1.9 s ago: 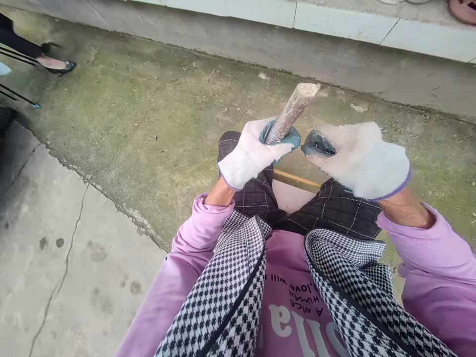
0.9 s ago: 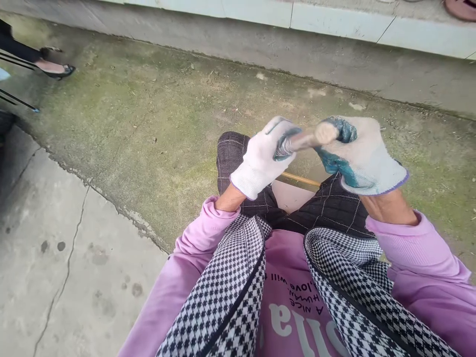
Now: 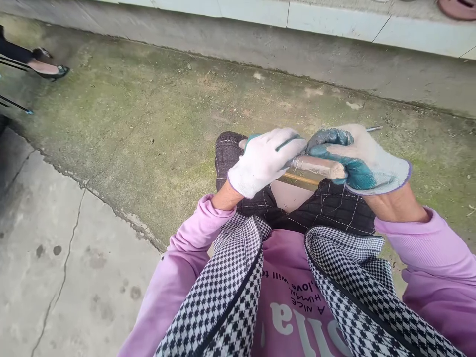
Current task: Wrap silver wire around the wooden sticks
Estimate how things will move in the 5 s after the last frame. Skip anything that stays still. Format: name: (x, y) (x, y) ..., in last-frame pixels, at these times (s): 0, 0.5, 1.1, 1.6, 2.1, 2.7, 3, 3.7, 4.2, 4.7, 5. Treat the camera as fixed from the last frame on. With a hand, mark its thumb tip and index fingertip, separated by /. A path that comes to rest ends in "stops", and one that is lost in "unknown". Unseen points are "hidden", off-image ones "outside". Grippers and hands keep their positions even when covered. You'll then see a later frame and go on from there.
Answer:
wooden stick wrapped with silver wire: (294, 161) (270, 154) (269, 151) (291, 161) (266, 146) (258, 145) (266, 156) (257, 152) (255, 147) (269, 160) (271, 153)
left hand: (290, 153)/(297, 146) (309, 136)/(286, 159) (303, 145)/(285, 155) (289, 165)/(290, 153) (286, 153)/(277, 153) (286, 150)/(270, 153) (286, 161)/(273, 161) (283, 150)/(269, 155) (279, 140)/(264, 143) (292, 151)/(280, 149) (286, 152)/(280, 140)
right hand: (304, 149)/(314, 153) (297, 162)/(300, 167) (303, 161)/(297, 164) (294, 159)/(316, 165) (324, 137)/(319, 138) (296, 158)/(292, 159) (306, 165)/(319, 179) (318, 163)/(323, 170) unknown

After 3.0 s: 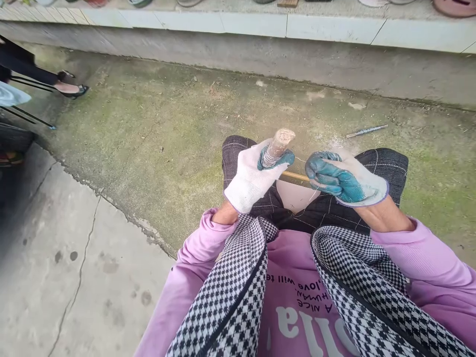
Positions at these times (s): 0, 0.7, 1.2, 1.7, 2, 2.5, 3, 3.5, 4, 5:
wooden stick wrapped with silver wire: (271, 156) (263, 152) (260, 148) (274, 161) (275, 154) (287, 139) (275, 126) (281, 139) (278, 148) (287, 137)
left hand: (290, 160)/(278, 160) (287, 149)/(274, 155) (283, 140)/(269, 144) (296, 151)/(284, 150) (290, 152)/(284, 141) (300, 143)/(298, 127) (285, 108)/(281, 105) (279, 104)/(286, 115) (295, 136)/(287, 136) (276, 101)/(284, 114)
right hand: (310, 161)/(324, 176) (322, 161)/(328, 167) unknown

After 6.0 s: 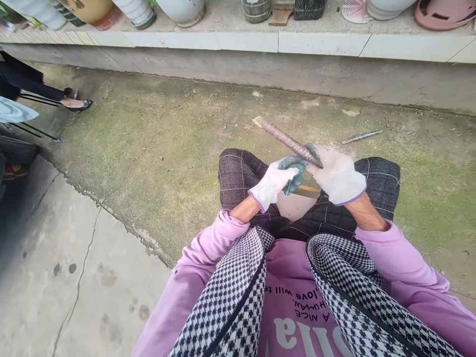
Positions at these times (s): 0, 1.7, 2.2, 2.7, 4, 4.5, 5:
wooden stick wrapped with silver wire: (289, 142) hidden (306, 135) (308, 156) hidden (307, 135) (295, 140)
left hand: (303, 168)/(306, 167) (280, 153)/(282, 155) (293, 161)/(295, 163) (278, 147)/(278, 150) (279, 142)/(279, 144) (297, 157)/(299, 158) (296, 170)/(292, 171)

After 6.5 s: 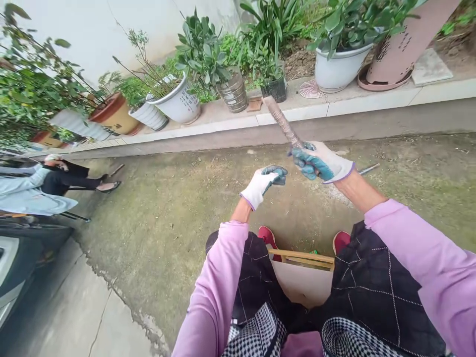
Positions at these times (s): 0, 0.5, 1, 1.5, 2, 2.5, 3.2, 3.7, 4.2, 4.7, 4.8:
wooden stick wrapped with silver wire: (289, 133) (289, 154) (304, 133) (291, 171) (302, 175) (286, 158) (292, 183) (285, 149) (291, 146) (288, 145) (291, 147)
left hand: (285, 173)/(282, 174) (260, 146)/(264, 144) (289, 164)/(293, 171) (285, 176)/(285, 179) (283, 173)/(286, 177) (288, 178)/(291, 181) (275, 172)/(274, 174) (287, 165)/(293, 168) (288, 168)/(292, 173) (291, 183)/(292, 184) (291, 185)/(292, 187)
right hand: (280, 158)/(293, 156) (289, 167)/(292, 179) (292, 147)/(304, 152) (298, 181)/(300, 182) (315, 182)/(321, 181) (286, 174)/(295, 174) (300, 194)/(309, 190) (282, 164)/(294, 163) (288, 163)/(298, 161) (278, 164)/(294, 164) (279, 165)/(296, 163)

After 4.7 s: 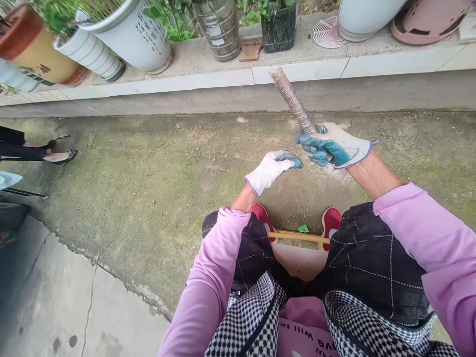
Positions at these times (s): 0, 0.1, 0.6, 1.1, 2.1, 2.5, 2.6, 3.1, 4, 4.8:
wooden stick wrapped with silver wire: (301, 115) (305, 118) (302, 124) (297, 127) (299, 125) (300, 128) (299, 146) (306, 177) (312, 117) (287, 130)
left hand: (296, 164)/(297, 165) (296, 167)/(296, 168) (298, 157)/(298, 160) (305, 147)/(298, 159) (301, 155)/(298, 156) (291, 152)/(290, 152) (292, 157)/(290, 157) (283, 171)/(291, 169) (288, 148)/(291, 148) (283, 138)/(281, 143)
right hand: (287, 141)/(304, 141) (287, 141)/(306, 140) (289, 150)/(305, 146) (284, 152)/(301, 152) (284, 148)/(300, 145) (294, 154)/(307, 151) (302, 171)/(307, 165) (318, 187)/(322, 182) (304, 142)/(310, 135) (279, 156)/(292, 148)

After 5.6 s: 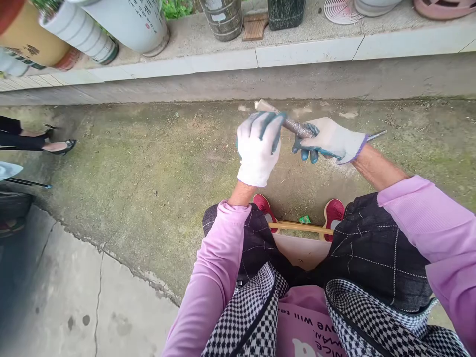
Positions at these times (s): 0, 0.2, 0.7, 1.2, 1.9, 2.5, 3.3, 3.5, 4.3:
wooden stick wrapped with silver wire: (293, 126) (294, 146) (283, 133) (281, 124) (267, 122) (259, 123) (275, 128) (310, 151) (269, 123)
left hand: (277, 135)/(284, 118) (281, 154)/(294, 139) (269, 151)/(271, 141) (273, 149)/(269, 143) (295, 126)/(284, 146) (294, 135)/(283, 144) (294, 151)/(285, 154) (287, 164)/(287, 152) (297, 141)/(285, 149)
right hand: (288, 152)/(298, 145) (287, 164)/(295, 157) (302, 152)/(299, 146) (273, 155)/(284, 152) (289, 153)/(297, 153) (286, 157)/(291, 147) (286, 161)/(297, 159) (296, 145)/(312, 154) (292, 160)/(294, 159)

